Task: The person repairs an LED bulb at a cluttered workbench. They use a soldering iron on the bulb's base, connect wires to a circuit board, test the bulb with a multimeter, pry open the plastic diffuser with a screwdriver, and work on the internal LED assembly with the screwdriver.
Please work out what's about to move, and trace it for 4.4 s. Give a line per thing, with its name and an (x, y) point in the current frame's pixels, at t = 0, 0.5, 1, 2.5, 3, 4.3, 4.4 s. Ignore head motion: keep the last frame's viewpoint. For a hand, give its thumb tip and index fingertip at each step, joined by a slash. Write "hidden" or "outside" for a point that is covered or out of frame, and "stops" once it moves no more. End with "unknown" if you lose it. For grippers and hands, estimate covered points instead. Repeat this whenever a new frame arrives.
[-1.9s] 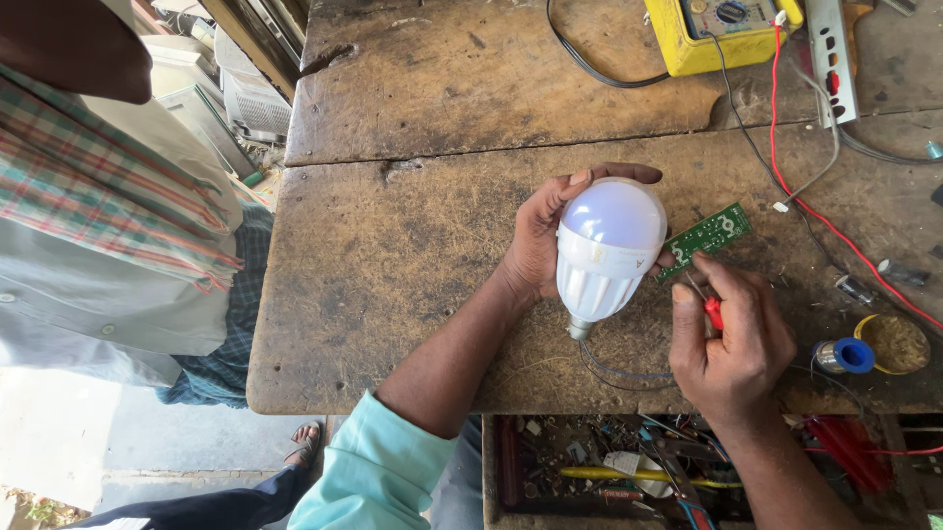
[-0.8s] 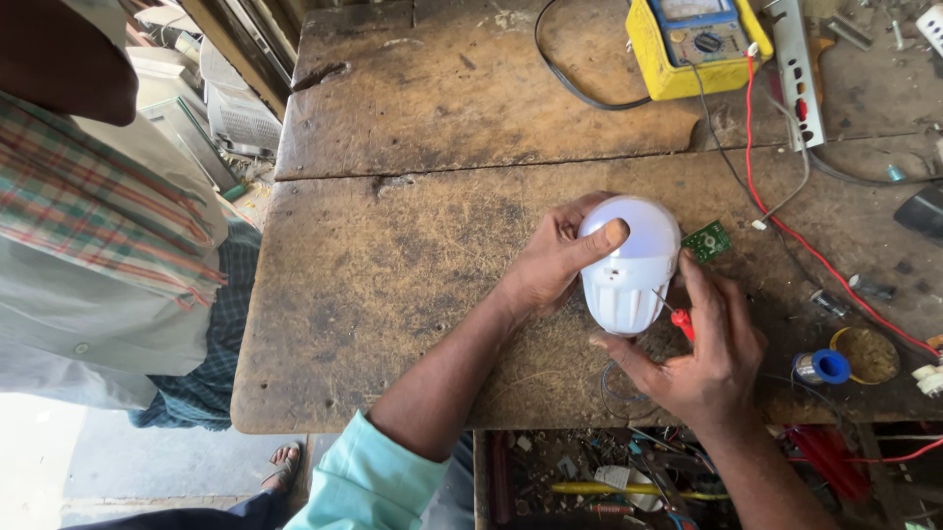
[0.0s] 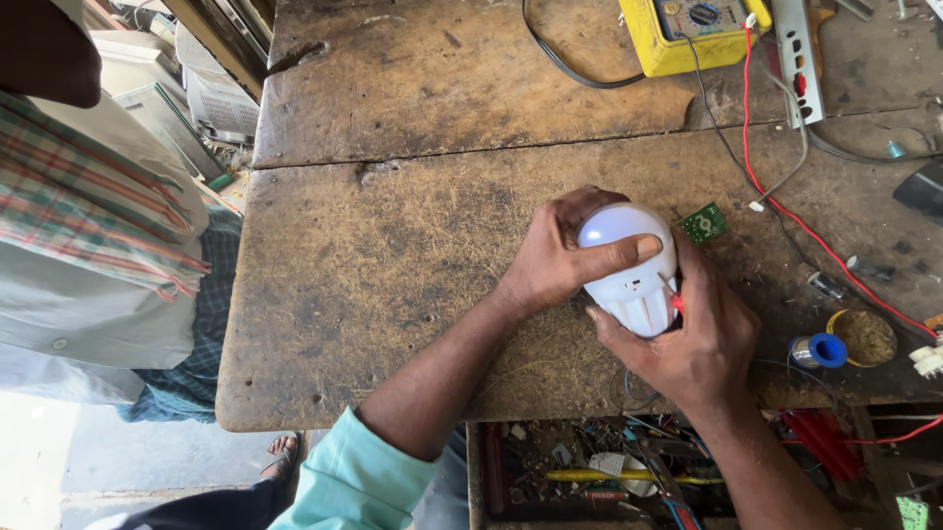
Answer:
white LED bulb body: (637, 294) (636, 300) (673, 281) (619, 279) (621, 282) (586, 316) (586, 319)
translucent plastic diffuser dome: (623, 236) (625, 239) (658, 223) (655, 225) (658, 229) (647, 276) (647, 278)
red-handled screwdriver: (678, 303) (682, 313) (717, 295) (751, 316) (742, 315) (715, 380) (712, 380)
left hand: (646, 252)/(636, 216) (644, 256)/(640, 228) (661, 295)/(666, 181) (607, 254)/(666, 196) (606, 249)/(661, 197) (652, 314)/(657, 245) (650, 317)/(655, 246)
right hand: (598, 309)/(674, 227) (601, 318)/(680, 235) (638, 295)/(712, 227) (720, 287)/(715, 262) (708, 291)/(708, 263) (679, 348)/(679, 324) (678, 350)/(678, 328)

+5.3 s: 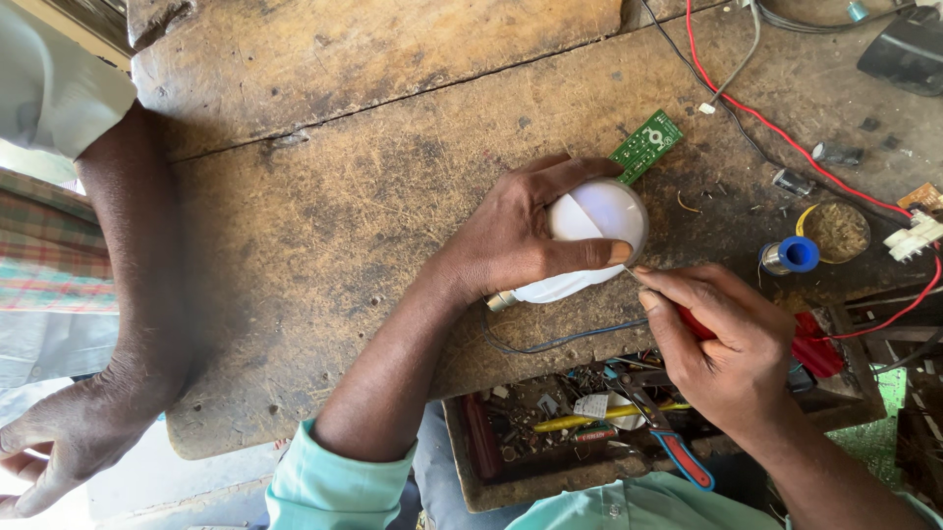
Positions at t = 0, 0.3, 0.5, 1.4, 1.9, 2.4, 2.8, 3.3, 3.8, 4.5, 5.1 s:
white LED bulb body: (553, 272) (554, 275) (553, 274) (546, 256) (538, 215) (537, 213) (533, 215) (535, 210) (536, 205) (541, 216) (532, 221)
translucent plastic diffuser dome: (610, 215) (608, 212) (607, 212) (601, 209) (589, 165) (595, 170) (593, 173) (579, 159) (580, 170) hidden hidden
red-handled screwdriver: (691, 318) (685, 306) (697, 292) (680, 269) (678, 149) (650, 134) (649, 137) (614, 155) (572, 116) hidden hidden
left hand: (618, 261)/(616, 177) (626, 246)/(607, 174) (628, 248)/(630, 168) (613, 280)/(615, 161) (575, 213)/(587, 121) (575, 208)/(603, 136) (571, 210)/(600, 136) (561, 189)/(591, 130) (559, 189)/(579, 129) (562, 161)/(579, 149) (556, 171)/(570, 156)
right hand: (651, 293)/(647, 268) (651, 286)/(645, 262) (653, 284)/(647, 266) (639, 271)/(631, 257) (647, 171)/(640, 131) (627, 152)/(652, 100) (624, 154)/(653, 103) (595, 171)/(611, 125) (555, 143)/(559, 90) (546, 119)/(543, 99) (548, 139)/(555, 122)

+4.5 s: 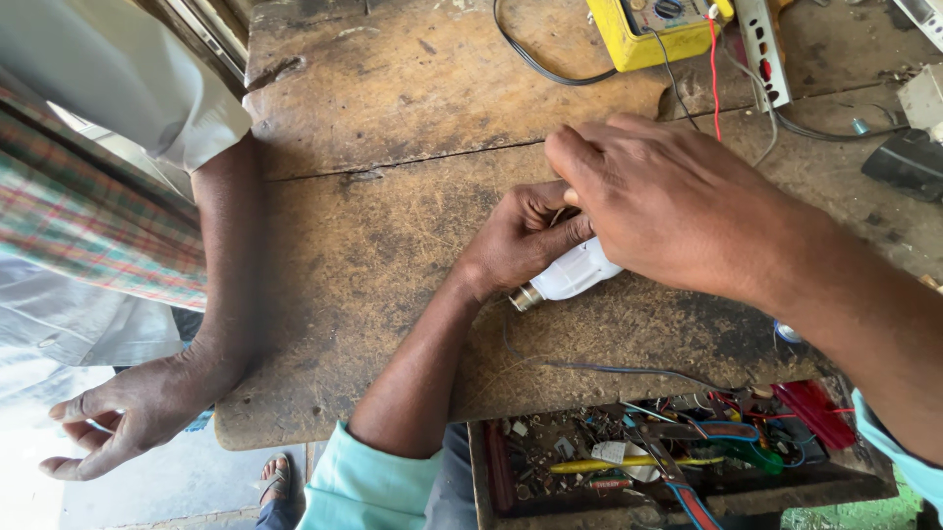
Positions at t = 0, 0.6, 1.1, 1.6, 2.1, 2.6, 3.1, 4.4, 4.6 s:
translucent plastic diffuser dome: hidden hidden hidden hidden hidden (623, 238) (620, 238) (612, 227) (614, 216)
red-handled screwdriver: hidden hidden (604, 199) (611, 200) (617, 201) (623, 201) (631, 189) (761, 218) (761, 218)
left hand: (596, 222)/(612, 213) (591, 229)/(604, 218) (600, 225)/(610, 217) (600, 226)/(613, 212) (592, 232)/(598, 209) (606, 234)/(616, 209) (604, 232)/(614, 214) (609, 290)/(597, 168) (606, 296)/(581, 149)
right hand: (589, 183)/(589, 167) (590, 200)/(599, 187) (566, 221)/(577, 186) (466, 184)/(474, 117) (517, 189)/(514, 102) (575, 117)/(577, 81) (591, 210)/(596, 138) (630, 272)/(619, 177) (631, 255)/(621, 171)

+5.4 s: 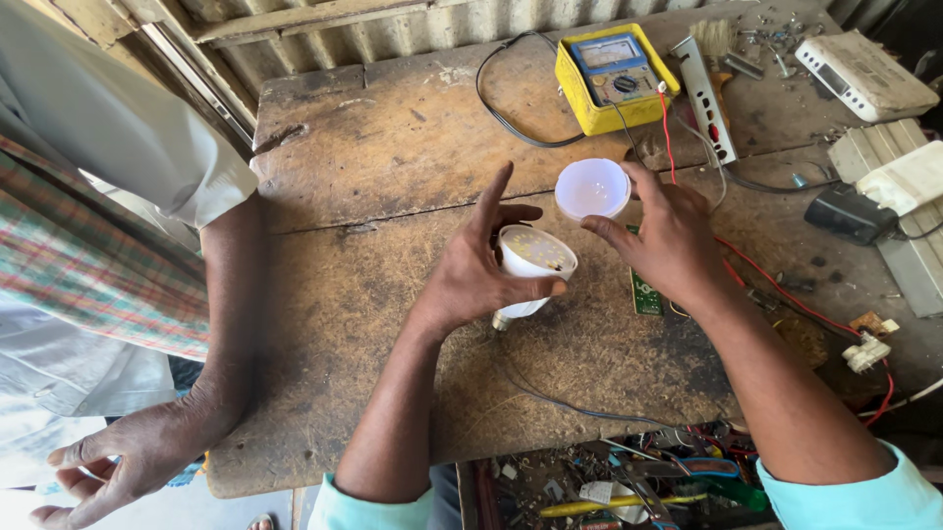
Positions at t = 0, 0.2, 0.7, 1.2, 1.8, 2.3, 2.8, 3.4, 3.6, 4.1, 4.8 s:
white LED bulb body: (530, 271) (532, 259) (555, 247) (573, 256) (578, 258) (550, 237) (589, 257) (590, 268) (592, 273) (593, 277) (592, 265)
red-handled screwdriver: (731, 271) (731, 271) (731, 271) (731, 271) (731, 271) (731, 271) (755, 226) (709, 272) (691, 261) (690, 248) (755, 285)
round LED plate with orange back: (538, 249) (535, 243) (554, 243) (572, 253) (578, 255) (550, 232) (590, 251) (591, 266) (593, 271) (595, 279) (592, 337)
left hand: (563, 294)/(505, 163) (558, 292)/(502, 155) (580, 300)/(527, 158) (578, 306)/(540, 180) (587, 313)/(568, 201) (569, 286)/(536, 187) (593, 303)/(583, 200) (586, 312)/(590, 218) (584, 318)/(594, 221) (582, 325)/(600, 228) (602, 312)/(588, 209)
right hand: (586, 227)/(623, 165) (586, 234)/(620, 173) (592, 275)/(608, 181) (574, 297)/(601, 207) (580, 304)/(613, 212) (769, 169)/(784, 154) (759, 246)/(781, 254) (697, 272)/(738, 258) (676, 267)/(716, 247) (681, 252)/(707, 230) (766, 288)/(794, 246)

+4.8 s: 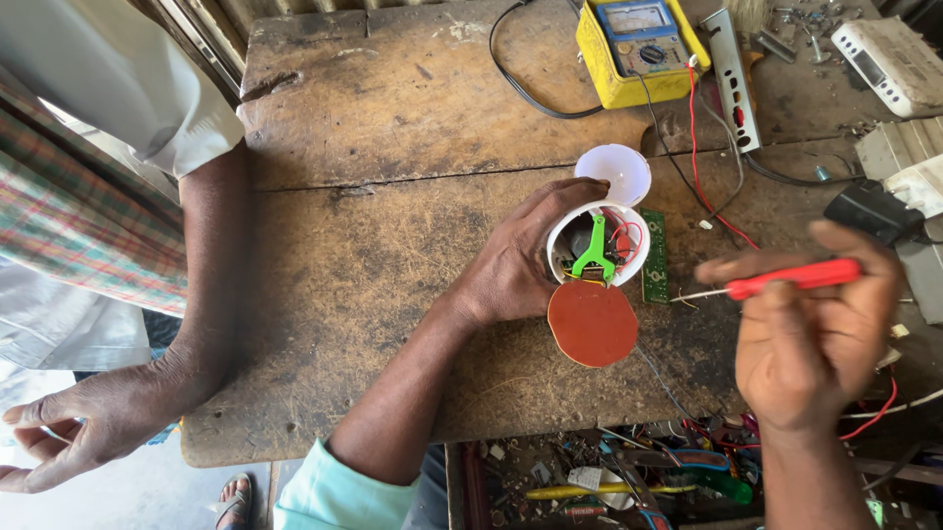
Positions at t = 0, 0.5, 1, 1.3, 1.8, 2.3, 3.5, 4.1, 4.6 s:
white LED bulb body: (598, 247) (602, 246) (604, 247) (607, 245) (610, 247) (617, 255) (622, 267) (616, 261) (616, 259)
red-handled screwdriver: (774, 281) (722, 361) (679, 386) (688, 413) (666, 421) (778, 337) (753, 339) (756, 337) (762, 337)
round LED plate with orange back: (592, 322) (598, 325) (599, 327) (601, 349) (590, 347) (588, 346) (592, 355) stops
left hand: (604, 297)/(600, 189) (608, 298)/(602, 189) (609, 301)/(602, 186) (609, 306)/(600, 185) (617, 303)/(602, 188) (616, 306)/(608, 194) (616, 316)/(621, 221) (619, 320)/(609, 203) (621, 327)/(607, 193)
right hand: (779, 285)/(814, 243) (664, 346)/(696, 316) (632, 358)/(624, 356) (643, 374)/(636, 378) (622, 386)/(622, 386) (761, 312)/(775, 300) (729, 311)/(745, 295) (732, 312)/(748, 298) (739, 311)/(753, 296)

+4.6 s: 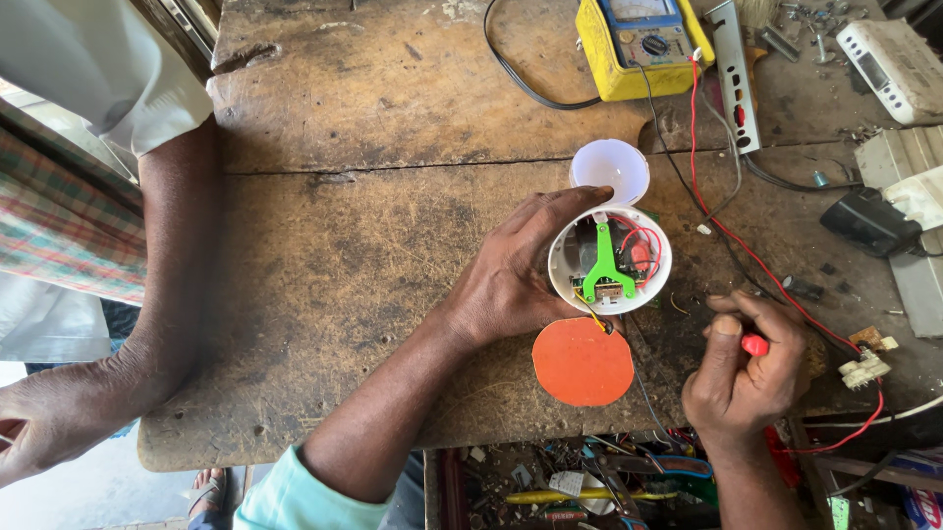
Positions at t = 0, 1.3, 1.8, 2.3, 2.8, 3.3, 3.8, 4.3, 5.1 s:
white LED bulb body: (609, 259) (603, 266) (607, 267) (613, 271) (613, 269) (612, 264) (621, 268) stops
red-handled screwdriver: (753, 344) (752, 344) (750, 345) (753, 345) (777, 351) (756, 392) (705, 370) (715, 379) (701, 375)
left hand: (610, 330)/(603, 190) (608, 336)/(600, 199) (608, 330)/(603, 204) (599, 328)/(611, 216) (603, 328)/(613, 216) (602, 316)/(610, 211) (600, 320)/(626, 219) (603, 322)/(621, 212) (611, 314)/(624, 211)
right hand: (728, 315)/(743, 301) (725, 315)/(742, 301) (724, 317)/(742, 302) (728, 317)/(742, 302) (752, 330)/(774, 306) (744, 375)/(792, 383) (683, 356)/(729, 361) (697, 370)/(749, 359) (693, 369)/(763, 356)

